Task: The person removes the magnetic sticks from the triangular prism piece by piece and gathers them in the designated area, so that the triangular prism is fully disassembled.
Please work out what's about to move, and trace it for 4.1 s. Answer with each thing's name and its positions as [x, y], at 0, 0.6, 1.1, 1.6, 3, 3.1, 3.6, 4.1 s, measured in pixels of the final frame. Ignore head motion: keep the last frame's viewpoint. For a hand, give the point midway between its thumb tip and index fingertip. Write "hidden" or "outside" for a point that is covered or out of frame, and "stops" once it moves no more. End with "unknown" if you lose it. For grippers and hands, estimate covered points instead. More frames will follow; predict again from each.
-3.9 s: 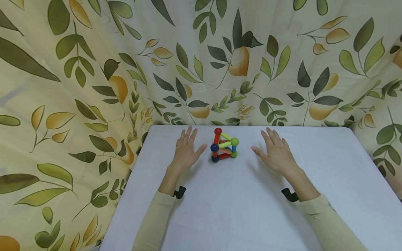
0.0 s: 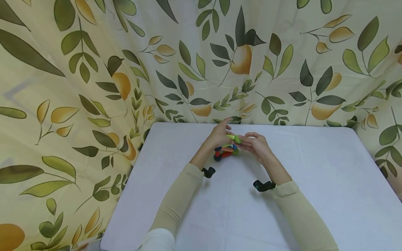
green magnetic ball: [237, 139] [239, 139] [243, 141] [258, 141] [245, 133] [245, 132] [245, 127] [245, 127]
left hand: [240, 131] [238, 128] [237, 127] [235, 126] [219, 128] [218, 128] [221, 127] [223, 127]
right hand: [250, 135] [250, 135] [255, 137] [266, 138] [252, 130] [252, 131] [249, 124] [235, 132]

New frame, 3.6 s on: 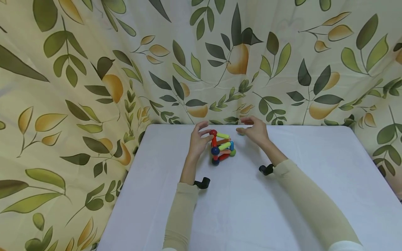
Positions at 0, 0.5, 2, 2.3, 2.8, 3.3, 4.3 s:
short lime magnetic stick: [222, 135] [221, 135] [251, 126] [256, 131] [262, 139] [268, 144] [268, 147]
left hand: [218, 129] [220, 128] [219, 127] [217, 128] [218, 134] [223, 137] [221, 138]
right hand: [246, 125] [232, 133] [262, 124] [266, 129] [271, 137] [276, 142] [265, 136]

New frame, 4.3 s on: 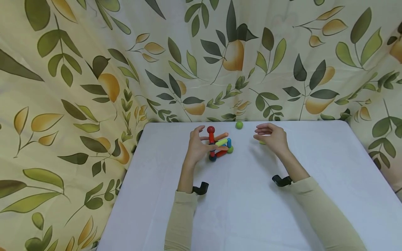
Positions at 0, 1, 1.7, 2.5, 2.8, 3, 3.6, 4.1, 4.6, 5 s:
short lime magnetic stick: [222, 142] [220, 142] [219, 144] [230, 138] [238, 140] [242, 140] [259, 139] [266, 144] stops
right hand: [262, 132] [232, 138] [231, 136] [242, 132] [251, 133] [255, 135] [272, 135] [277, 139] stops

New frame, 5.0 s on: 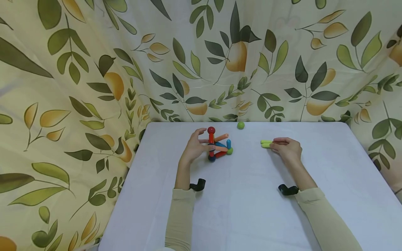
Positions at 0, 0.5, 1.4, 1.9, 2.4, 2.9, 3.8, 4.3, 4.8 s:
short blue magnetic stick: [229, 144] [229, 144] [228, 144] [228, 143] [229, 141] [231, 142] [251, 145] [265, 148] [269, 149]
right hand: [279, 142] [277, 140] [249, 137] [236, 139] [235, 140] [238, 137] [264, 139] [277, 142] [282, 143]

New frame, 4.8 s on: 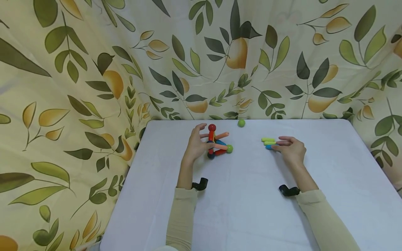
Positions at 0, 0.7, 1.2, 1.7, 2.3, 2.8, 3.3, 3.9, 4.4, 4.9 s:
magnetic stick-and-ball prism: [219, 144] [214, 144] [213, 145] [215, 147] [218, 152] [218, 155] stops
red magnetic ball: [212, 128] [211, 128] [212, 127] [219, 131] [226, 139] [226, 141] [225, 142] [224, 141] [230, 135] [242, 127]
short red magnetic stick: [211, 135] [208, 135] [208, 135] [211, 137] [217, 143] stops
left hand: [218, 134] [213, 132] [212, 132] [214, 133] [219, 136] [228, 138] stops
right hand: [283, 141] [278, 136] [249, 133] [233, 131] [231, 136] [231, 138] [231, 138] [232, 135] [237, 130] [250, 122]

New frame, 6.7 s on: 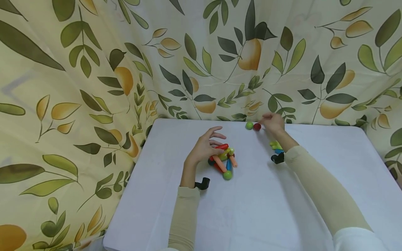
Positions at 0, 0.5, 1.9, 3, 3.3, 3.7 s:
short red magnetic stick: [223, 146] [222, 147] [220, 148] [241, 138] [251, 137] [265, 142]
left hand: [231, 139] [228, 141] [223, 141] [224, 144] stops
right hand: [268, 118] [254, 116] [230, 141] [252, 134] [263, 134] [278, 139]

